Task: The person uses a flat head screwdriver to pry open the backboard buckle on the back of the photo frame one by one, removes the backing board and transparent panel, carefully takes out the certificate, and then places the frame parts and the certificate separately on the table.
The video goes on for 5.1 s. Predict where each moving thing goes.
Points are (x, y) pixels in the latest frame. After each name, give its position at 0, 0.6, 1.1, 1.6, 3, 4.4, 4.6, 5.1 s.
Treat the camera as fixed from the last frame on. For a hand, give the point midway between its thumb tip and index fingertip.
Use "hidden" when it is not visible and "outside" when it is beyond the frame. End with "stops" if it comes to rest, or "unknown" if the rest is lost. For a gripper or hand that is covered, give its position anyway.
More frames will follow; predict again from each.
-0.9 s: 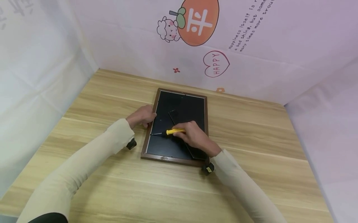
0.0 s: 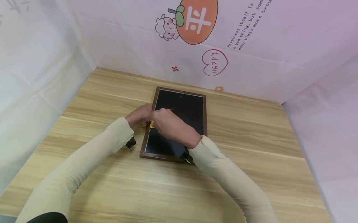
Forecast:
yellow-handled flat head screwdriver: (152, 124) (163, 127) (155, 123) (154, 121) (175, 136) (176, 108) stops
brown wooden photo frame: (176, 125) (176, 126) (177, 125) (176, 125) (177, 126) (178, 132) stops
left hand: (155, 118) (156, 116) (157, 117) (157, 118) (161, 92) (159, 95) stops
right hand: (155, 124) (167, 127) (155, 127) (154, 128) (183, 135) (184, 108) stops

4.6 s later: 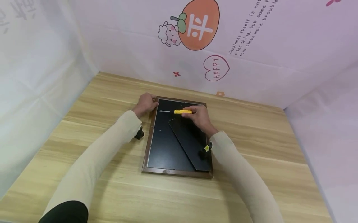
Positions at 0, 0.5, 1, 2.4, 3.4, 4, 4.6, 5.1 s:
yellow-handled flat head screwdriver: (177, 111) (176, 112) (176, 111) (165, 101) (169, 105) (164, 101) (185, 104) (212, 112)
right hand: (186, 112) (185, 112) (185, 112) (165, 100) (174, 105) (166, 101) (189, 104) (219, 112)

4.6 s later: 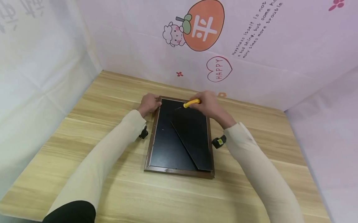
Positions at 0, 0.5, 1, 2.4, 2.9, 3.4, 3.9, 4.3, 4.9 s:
yellow-handled flat head screwdriver: (188, 104) (215, 112) (239, 122) (277, 154) (281, 155) (287, 158) (289, 159) (290, 159) (292, 159)
right hand: (192, 104) (221, 113) (247, 123) (283, 160) (285, 164) (290, 166) (291, 167) (293, 166) (288, 156)

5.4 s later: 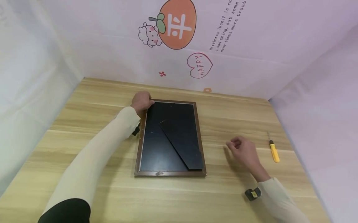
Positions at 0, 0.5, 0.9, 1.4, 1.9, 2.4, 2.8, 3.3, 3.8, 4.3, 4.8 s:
brown wooden photo frame: (171, 137) (172, 137) (172, 137) (172, 136) (177, 138) stops
black backing board with stand: (171, 136) (171, 136) (171, 136) (171, 136) (177, 137) stops
left hand: (155, 100) (160, 101) (160, 100) (160, 100) (156, 103) (150, 109) (146, 115) (142, 121) (141, 128) (141, 129) (147, 121)
right hand: (233, 143) (216, 147) (207, 153) (205, 154) (211, 147) (215, 139) (216, 134) (214, 128) (215, 123) (224, 123) (227, 136)

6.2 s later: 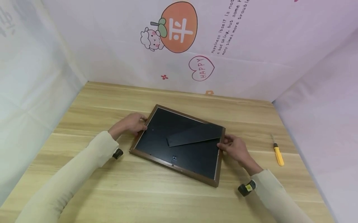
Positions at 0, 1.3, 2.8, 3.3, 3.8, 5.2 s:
left hand: (150, 124) (149, 137) (154, 123) (154, 120) stops
right hand: (224, 140) (227, 136) (183, 146) stops

